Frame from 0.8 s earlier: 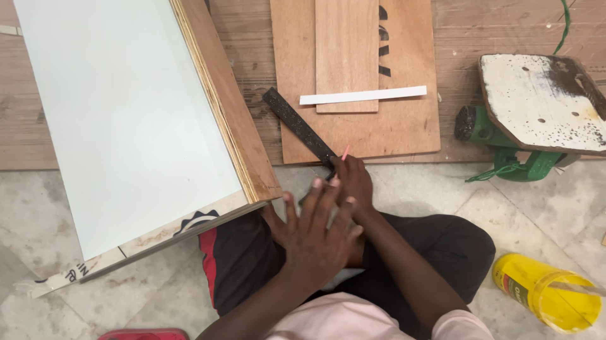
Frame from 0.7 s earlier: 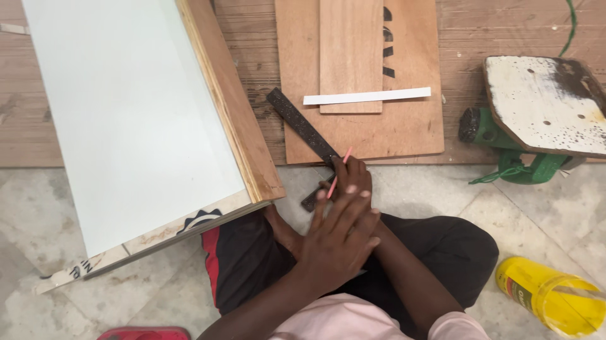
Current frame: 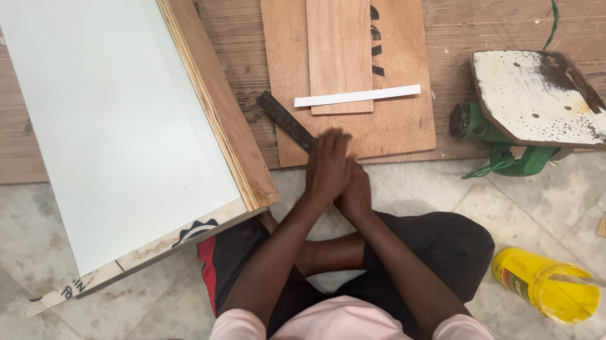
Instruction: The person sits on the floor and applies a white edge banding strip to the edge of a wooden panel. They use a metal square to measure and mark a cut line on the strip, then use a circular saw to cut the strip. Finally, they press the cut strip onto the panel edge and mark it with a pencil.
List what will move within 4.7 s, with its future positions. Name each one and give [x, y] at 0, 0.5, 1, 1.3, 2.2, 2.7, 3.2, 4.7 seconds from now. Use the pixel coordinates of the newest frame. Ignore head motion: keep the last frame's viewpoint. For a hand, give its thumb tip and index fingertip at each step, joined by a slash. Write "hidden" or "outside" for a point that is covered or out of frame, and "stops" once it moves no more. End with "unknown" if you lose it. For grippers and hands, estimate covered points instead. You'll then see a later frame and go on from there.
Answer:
white edge banding strip: [358, 96] [345, 63] [271, 102] [271, 102] [324, 72] [379, 79] [386, 91] [402, 83]
black metal try square: [303, 138] [303, 138] [303, 138] [302, 147] [299, 166] [299, 170] [299, 170] [346, 87]
pink pencil: [358, 158] [377, 148] [362, 113] [298, 75] [352, 6] [435, 79] [414, 148] [414, 148]
left hand: [351, 155]/[346, 137] [328, 127]/[332, 112] [331, 128]/[330, 115] [309, 135]/[303, 132] [316, 155]/[314, 148] [341, 107]/[337, 106] [340, 114]/[339, 100] [351, 127]/[345, 108]
right hand: [334, 179]/[340, 169] [363, 148]/[376, 129] [357, 116]/[354, 99] [294, 86]/[294, 66] [349, 6]/outside [428, 77]/[444, 67] [353, 186]/[366, 175] [356, 135]/[365, 126]

